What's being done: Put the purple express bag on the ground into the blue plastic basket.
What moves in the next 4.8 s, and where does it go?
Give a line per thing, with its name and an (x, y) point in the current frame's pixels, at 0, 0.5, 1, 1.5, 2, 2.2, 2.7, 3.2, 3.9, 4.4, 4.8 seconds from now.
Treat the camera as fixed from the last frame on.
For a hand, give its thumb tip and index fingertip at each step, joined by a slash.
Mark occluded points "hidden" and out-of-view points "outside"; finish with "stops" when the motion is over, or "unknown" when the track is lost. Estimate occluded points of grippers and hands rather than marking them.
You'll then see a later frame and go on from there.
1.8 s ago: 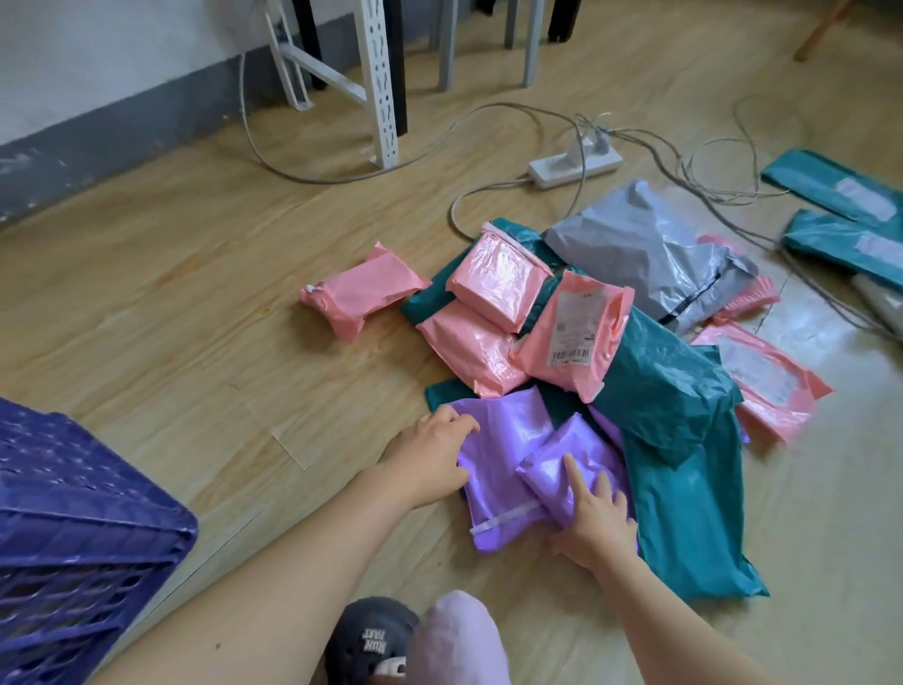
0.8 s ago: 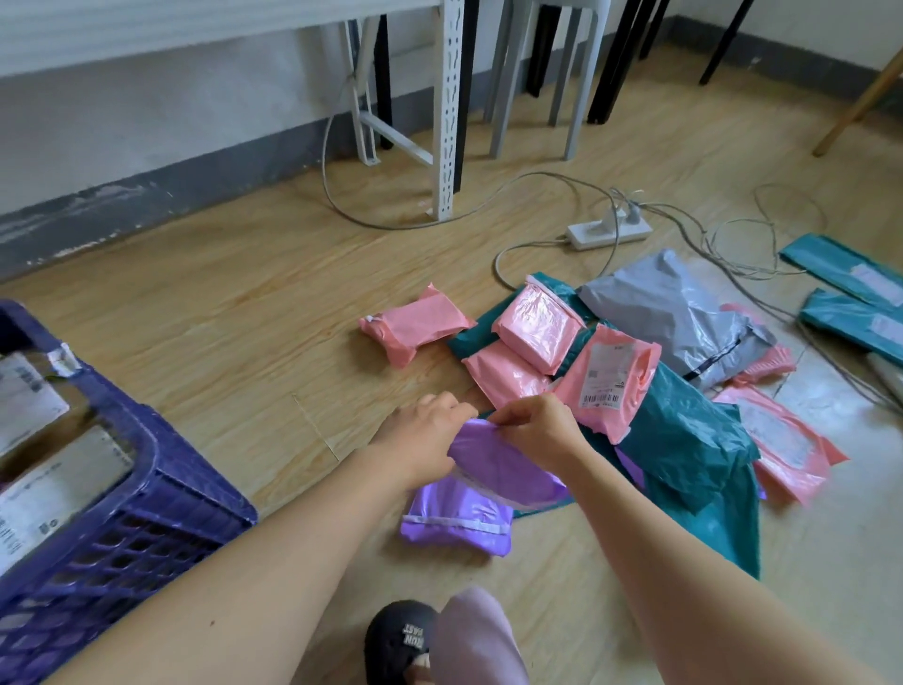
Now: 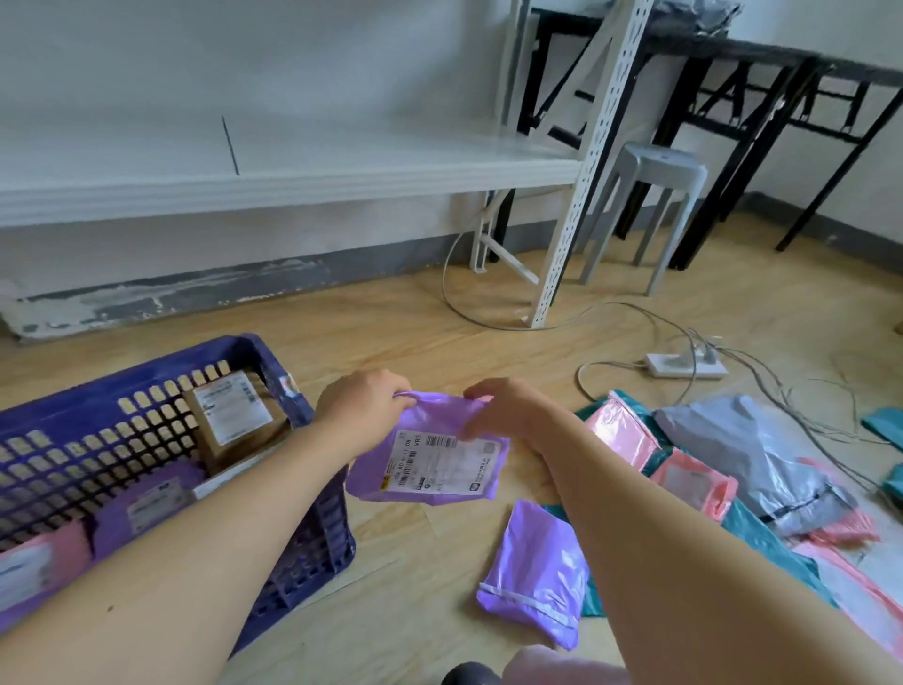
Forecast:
purple express bag: (429, 451) (347, 417) (243, 393) (85, 462) (47, 551) (36, 576) (47, 589) (44, 582) (17, 581) stops
left hand: (411, 387)/(403, 402) (330, 346)/(308, 341) (202, 397)/(193, 399) outside outside outside outside/(6, 563) outside/(9, 536) (220, 394)/(241, 368) (415, 418)/(425, 394) (488, 518)/(493, 488)
right hand: (462, 427)/(466, 392) (376, 409)/(383, 403) (253, 396)/(263, 393) (112, 459)/(105, 418) (65, 547)/(38, 539) (40, 576)/(14, 569) (69, 606)/(38, 583) (78, 533)/(55, 522) (285, 407)/(263, 385) (478, 430)/(463, 409) (544, 544)/(534, 524)

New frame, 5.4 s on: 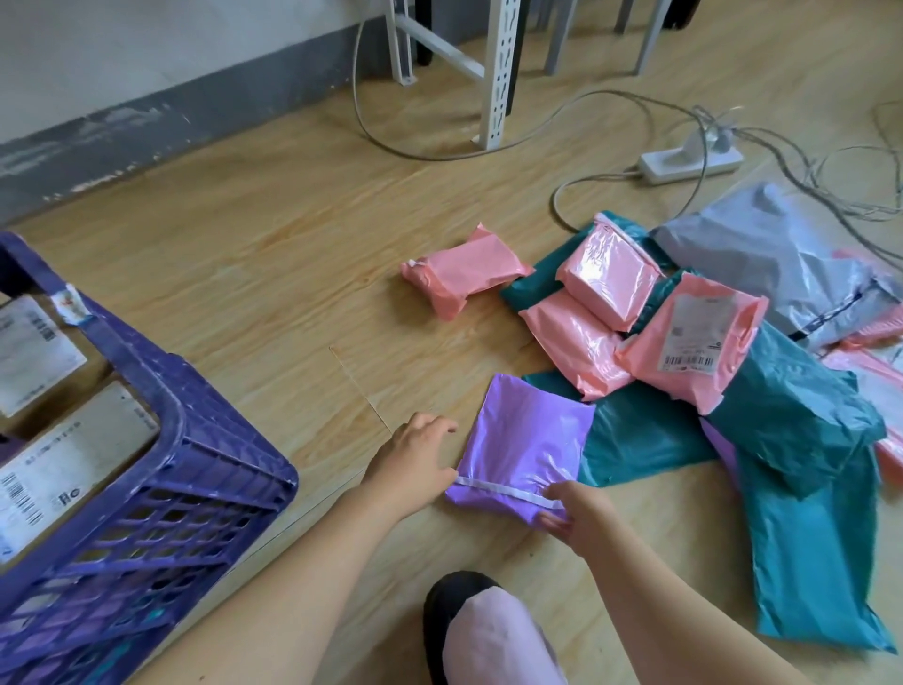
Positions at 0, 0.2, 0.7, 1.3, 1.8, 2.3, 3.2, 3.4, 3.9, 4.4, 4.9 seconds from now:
purple express bag: (523, 446) (510, 447) (317, 518) hidden outside hidden outside outside outside outside outside
left hand: (455, 464)/(458, 419) (441, 463)/(446, 416) (416, 464)/(406, 360) (170, 343)/(169, 319) outside outside outside outside outside outside outside
right hand: (544, 498)/(548, 489) (534, 484)/(547, 487) (472, 399)/(475, 407) (247, 233)/(209, 282) (106, 294)/(103, 312) outside outside outside outside/(8, 432) outside outside

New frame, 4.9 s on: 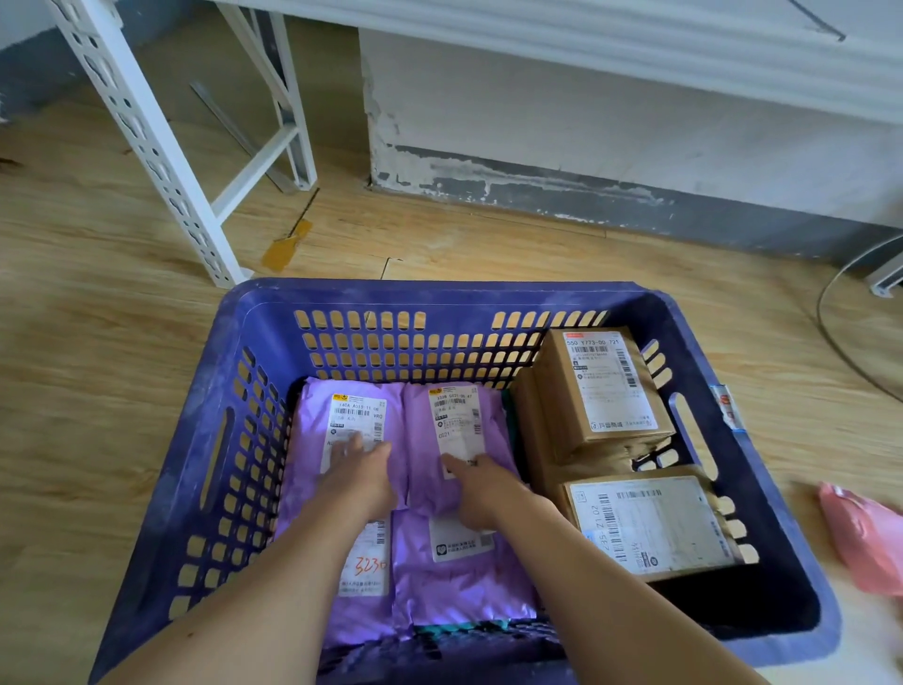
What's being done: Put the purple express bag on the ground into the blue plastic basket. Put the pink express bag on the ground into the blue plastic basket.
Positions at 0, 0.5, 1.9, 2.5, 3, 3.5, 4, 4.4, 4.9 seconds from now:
pink express bag with barcode label: outside outside outside outside outside outside outside outside (688, 441)
left hand: (385, 489)/(385, 434) (542, 393)/(533, 308) outside outside outside outside outside outside (842, 502)/(706, 404)
right hand: (460, 507)/(444, 455) (637, 429)/(599, 391) outside outside outside outside outside outside outside

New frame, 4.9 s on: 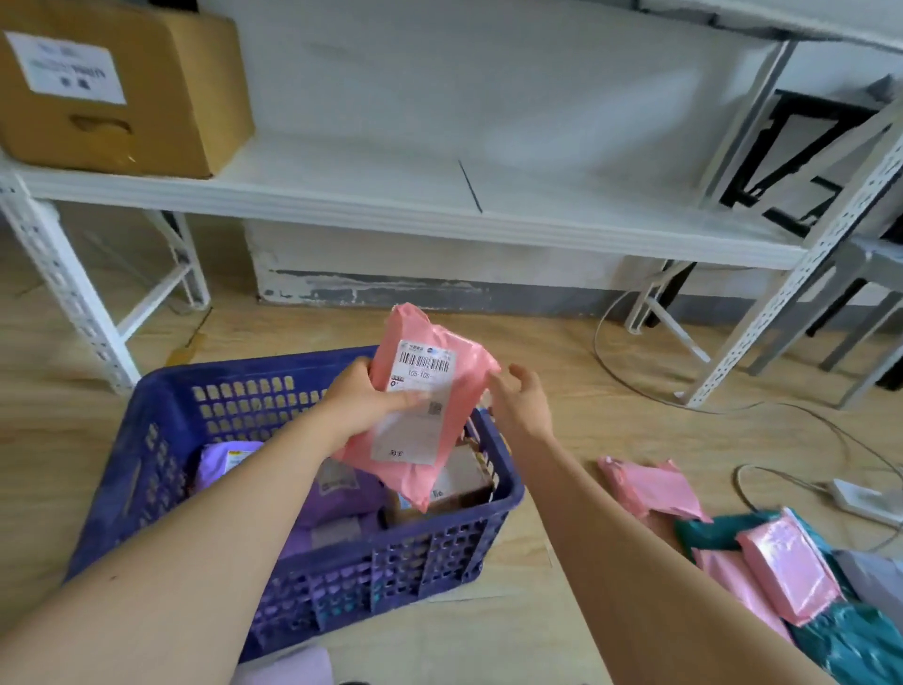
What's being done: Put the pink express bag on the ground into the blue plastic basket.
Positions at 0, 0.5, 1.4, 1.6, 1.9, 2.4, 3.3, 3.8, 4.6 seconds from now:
pink express bag with barcode label: (418, 404) (270, 440) (224, 533) (224, 538) (230, 549) (231, 545) (272, 513) stops
left hand: (429, 394)/(396, 374) (274, 412)/(268, 436) (205, 555)/(198, 475) (209, 551)/(227, 491) (210, 556)/(231, 513) (219, 524)/(238, 495) (459, 406)/(470, 392) (622, 452)/(632, 439) (719, 564)/(733, 533)
right hand: (487, 370)/(501, 366) (324, 455)/(322, 423) (279, 560)/(271, 542) (279, 506)/(266, 489) (274, 590)/(241, 564) (296, 510)/(279, 505) (508, 426)/(491, 409) (679, 486)/(665, 473) (778, 643)/(763, 622)

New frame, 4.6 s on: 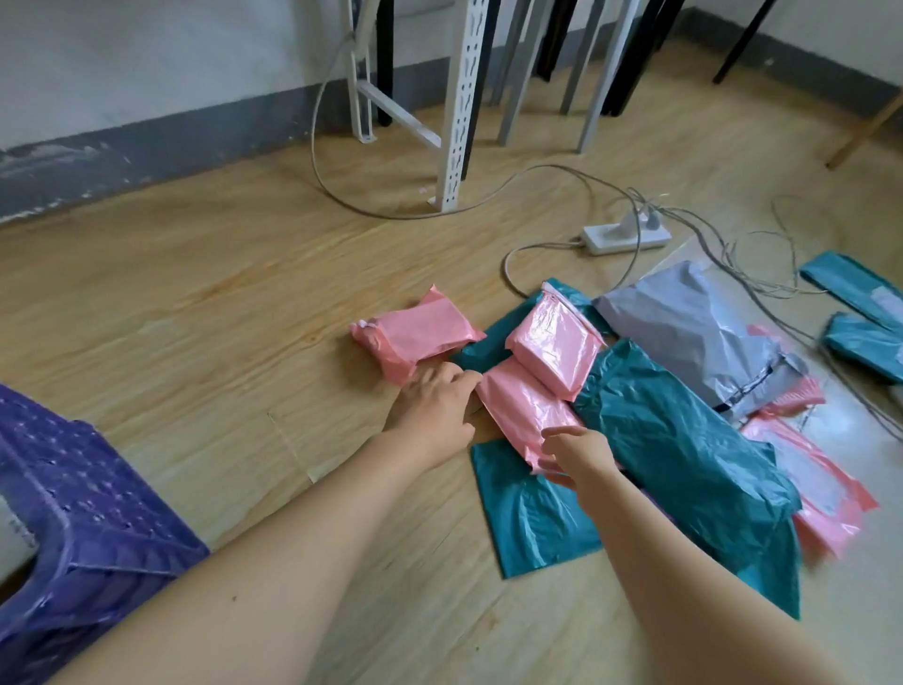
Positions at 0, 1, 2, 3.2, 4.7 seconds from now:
flat pink express bag: (528, 414) (536, 392) (281, 437) outside outside
left hand: (469, 416)/(480, 365) (461, 422)/(476, 381) (250, 440)/(244, 390) outside outside
right hand: (550, 454)/(535, 438) (546, 436)/(551, 437) (375, 315)/(347, 300) outside outside

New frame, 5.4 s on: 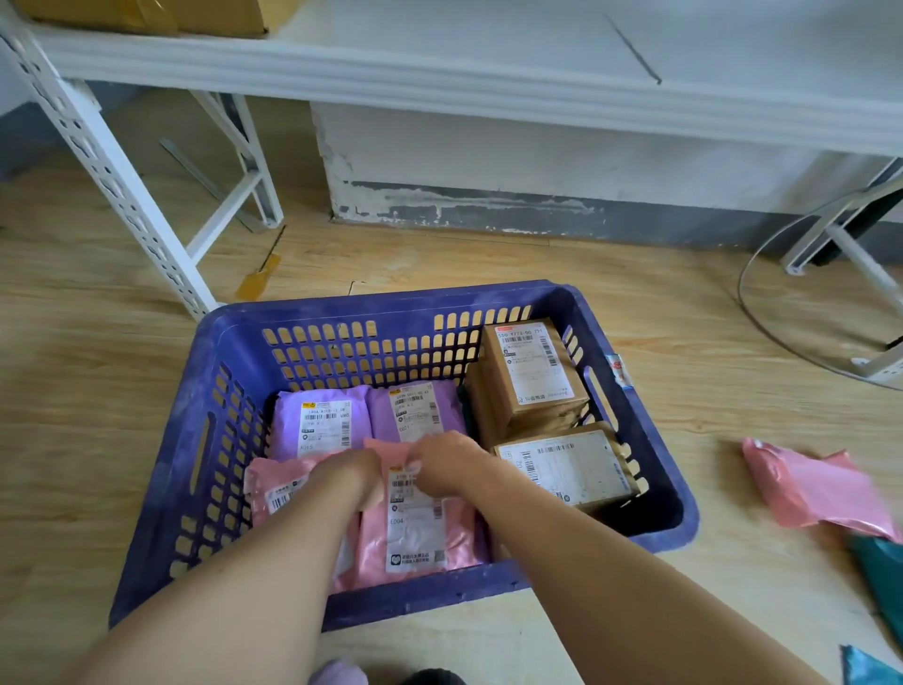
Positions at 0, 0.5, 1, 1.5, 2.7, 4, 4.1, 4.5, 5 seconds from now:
small pink express bag: (818, 489) (818, 489) (818, 489) (818, 489) (818, 489) (820, 474) (807, 458) (819, 482) (778, 464)
left hand: (356, 492)/(363, 473) (442, 395)/(451, 393) (694, 397)/(705, 391) (795, 450)/(805, 425) (777, 469)/(783, 449) (740, 466)/(752, 445) (755, 467)/(765, 441) (771, 454)/(795, 387) (821, 473)/(810, 425)
right hand: (422, 471)/(413, 461) (566, 386)/(528, 372) (850, 467)/(783, 441) outside/(886, 481) (807, 515)/(796, 505) (800, 479)/(800, 469) (820, 476)/(819, 471) (897, 461)/outside (893, 407)/(889, 400)

